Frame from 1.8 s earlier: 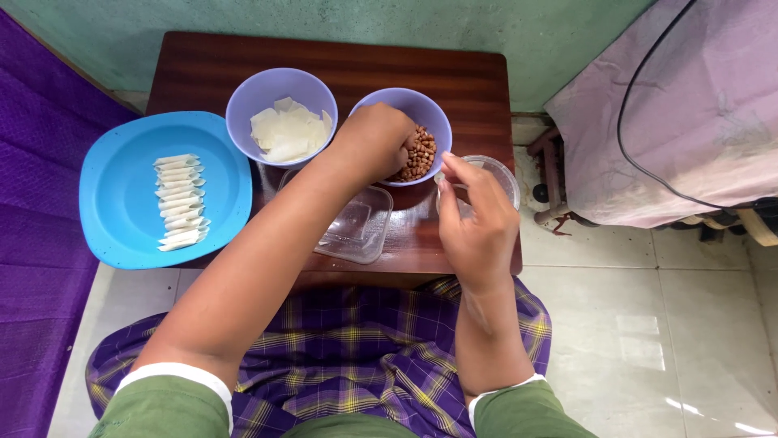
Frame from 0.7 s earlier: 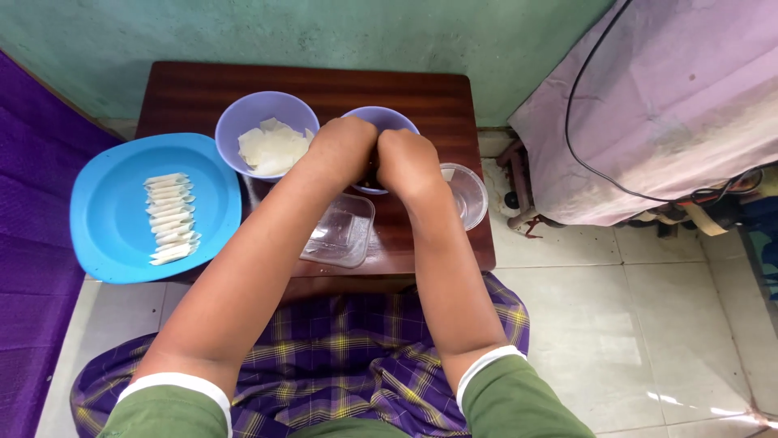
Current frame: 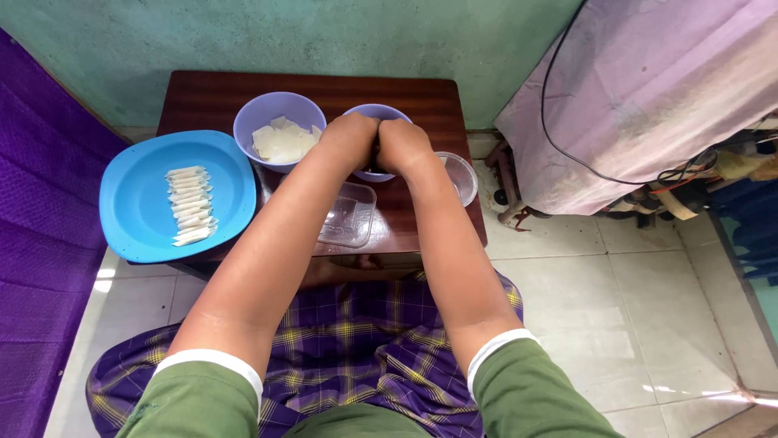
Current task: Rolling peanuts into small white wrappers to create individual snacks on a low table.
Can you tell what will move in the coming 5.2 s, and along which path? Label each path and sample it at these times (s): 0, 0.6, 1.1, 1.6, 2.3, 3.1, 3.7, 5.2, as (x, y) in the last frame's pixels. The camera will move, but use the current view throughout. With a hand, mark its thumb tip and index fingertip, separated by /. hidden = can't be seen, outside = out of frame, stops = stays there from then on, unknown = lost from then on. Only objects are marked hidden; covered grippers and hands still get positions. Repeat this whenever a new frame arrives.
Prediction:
pinch of reddish-brown peanuts: hidden (374, 137) (375, 160) (371, 267) (330, 337) (322, 413) outside (298, 244)
left hand: (366, 146)/(371, 141) (363, 147)/(377, 141) (362, 156)/(377, 144) (372, 271)/(369, 250) (330, 344)/(327, 329) (324, 407)/(327, 390) outside/(317, 424) (301, 252)/(303, 248)
right hand: (379, 153)/(386, 150) (387, 146)/(387, 154) (379, 167)/(377, 167) (372, 267)/(374, 267) (329, 347)/(332, 349) (324, 430)/(325, 437) outside (299, 240)/(296, 244)

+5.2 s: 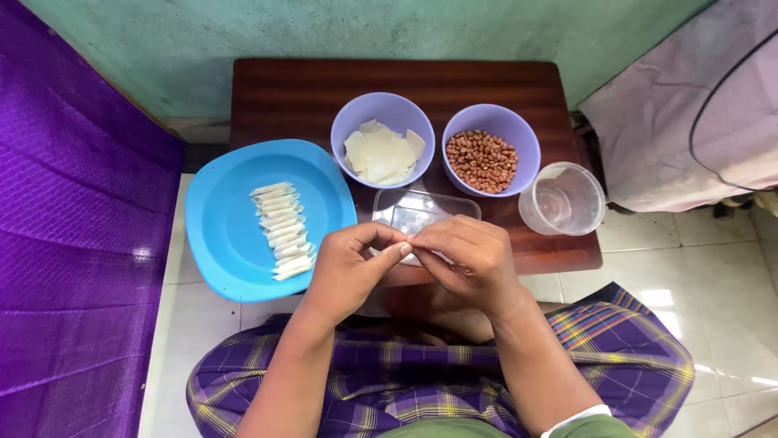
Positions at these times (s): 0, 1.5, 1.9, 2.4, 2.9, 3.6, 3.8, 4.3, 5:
small white wrapper: hidden hidden hidden (358, 143) (365, 142) (426, 241) (427, 240) (423, 230) (422, 228)
left hand: (407, 251)/(409, 246) (390, 253)/(385, 231) (409, 264)/(400, 227) (391, 209)/(378, 156) (396, 204)/(381, 160) (413, 245)/(415, 231) (416, 244)/(420, 231) (390, 241)/(411, 221) (380, 240)/(403, 216)
right hand: (415, 240)/(414, 247) (402, 209)/(396, 198) (391, 170)/(379, 154) (387, 166)/(376, 156) (398, 160)/(391, 160) (430, 246)/(436, 221) (439, 238)/(441, 212) (433, 229)/(429, 194) (438, 228)/(433, 190)

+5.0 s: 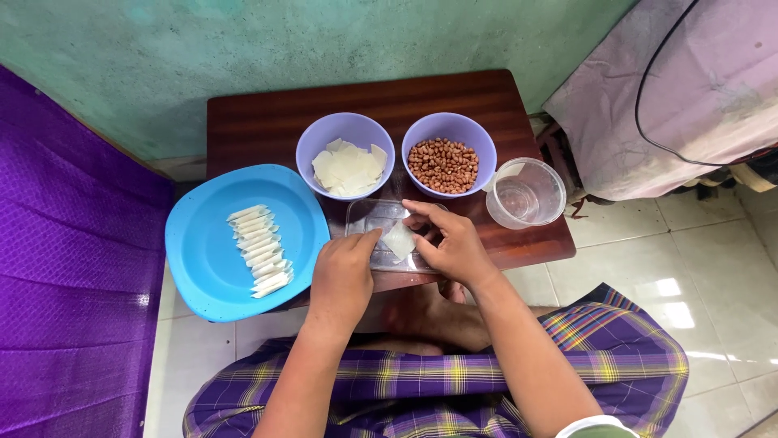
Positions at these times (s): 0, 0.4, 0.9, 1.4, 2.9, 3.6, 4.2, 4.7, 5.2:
small white wrapper: (399, 241) (398, 242) (405, 245) (407, 249) (407, 241) (407, 244) (412, 249) (404, 245) (404, 244)
left hand: (361, 257)/(379, 232) (361, 257)/(381, 234) (402, 245)/(413, 233) (398, 248)/(406, 244) (403, 237)/(404, 220) (405, 242)/(400, 220) (405, 236)/(393, 217) (400, 232)/(396, 229) (396, 237)/(398, 234)
right hand: (414, 240)/(404, 205) (415, 243)/(401, 206) (409, 249)/(402, 206) (408, 253)/(404, 244) (410, 230)/(410, 225) (419, 226)/(417, 229) (415, 239)/(414, 235) (413, 236)/(412, 232) (428, 226)/(426, 234)

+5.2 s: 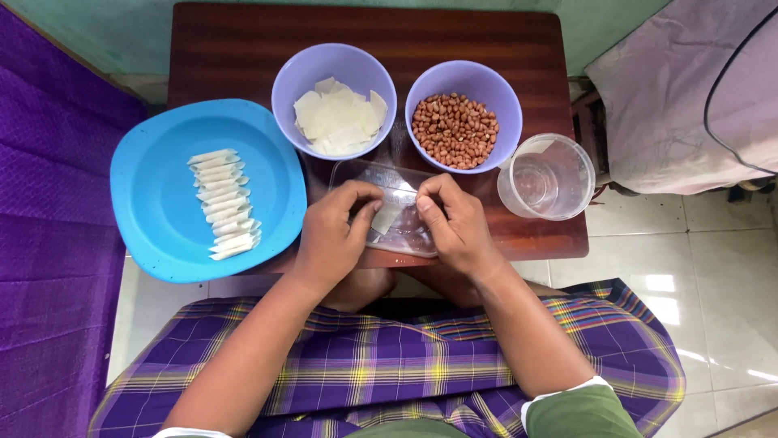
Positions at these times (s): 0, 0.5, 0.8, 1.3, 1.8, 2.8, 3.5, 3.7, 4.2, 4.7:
pinch of reddish-brown peanuts: hidden (408, 200) (405, 202) (405, 212) (406, 221) (419, 208) (407, 207) stops
left hand: (379, 204)/(382, 201) (385, 217)/(382, 204) (393, 221)/(391, 207) (389, 218)/(385, 206) (394, 221)/(386, 206) (391, 225)/(393, 209) (391, 225)/(395, 204) (392, 228)/(397, 205) (388, 228)/(390, 199) (387, 223)/(390, 194)
right hand: (419, 197)/(415, 205) (410, 204)/(409, 206) (406, 204)/(403, 206) (403, 220)/(408, 221) (406, 226)/(408, 229) (422, 210)/(421, 215) (406, 211)/(407, 208) (405, 210)/(405, 207) (408, 214)/(405, 208) (406, 216)/(404, 209)

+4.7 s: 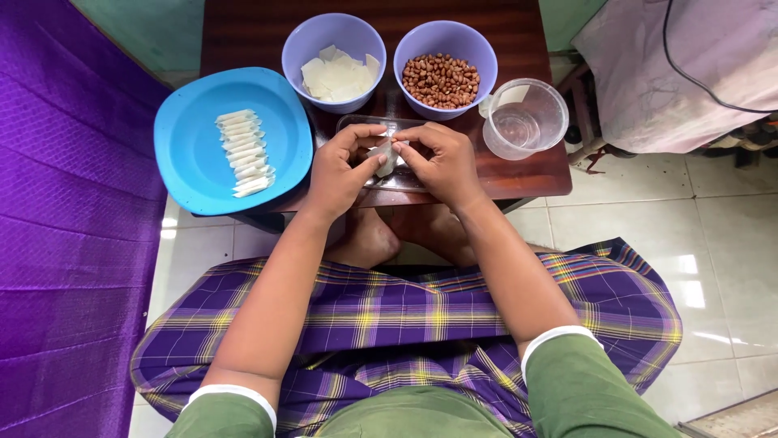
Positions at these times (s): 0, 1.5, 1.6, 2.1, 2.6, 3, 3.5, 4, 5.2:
pinch of reddish-brown peanuts: (394, 140) (400, 135) (399, 135) (399, 142) (395, 148) (394, 152) (393, 160) stops
left hand: (382, 159)/(383, 132) (386, 154)/(388, 124) (386, 153)/(389, 124) (387, 157)/(391, 129) (387, 160)/(391, 136) (392, 161)/(394, 144) (390, 168)/(391, 155) (389, 170)/(391, 159) (390, 176)/(390, 157)
right hand: (396, 145)/(394, 137) (399, 143)/(403, 136) (399, 142)/(402, 135) (399, 147)/(401, 140) (398, 156)/(399, 150) (394, 158)/(398, 154) (394, 161)/(400, 160) stops

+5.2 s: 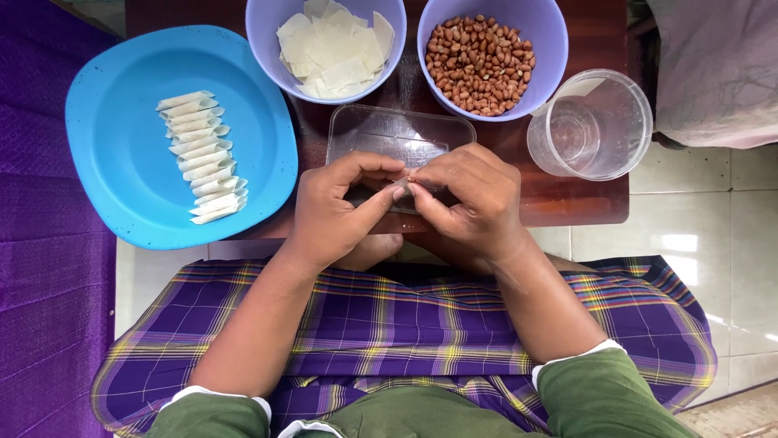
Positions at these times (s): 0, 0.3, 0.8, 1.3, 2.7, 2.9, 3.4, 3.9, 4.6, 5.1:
left hand: (400, 191)/(401, 168) (396, 188)/(401, 166) (402, 190)/(404, 166) (406, 194)/(405, 170) (400, 195)/(401, 176) (402, 196)/(399, 175) (401, 200)/(402, 178) (399, 205)/(407, 188) (404, 200)/(406, 167) (402, 202)/(404, 166)
right hand: (407, 180)/(409, 178) (405, 178)/(412, 180) (402, 182)/(409, 185) (405, 184)/(404, 188) (408, 192)/(405, 182) (405, 193)/(404, 179) (400, 200)/(409, 182) (399, 203)/(405, 196) (401, 194)/(408, 190) (404, 193)/(409, 187)

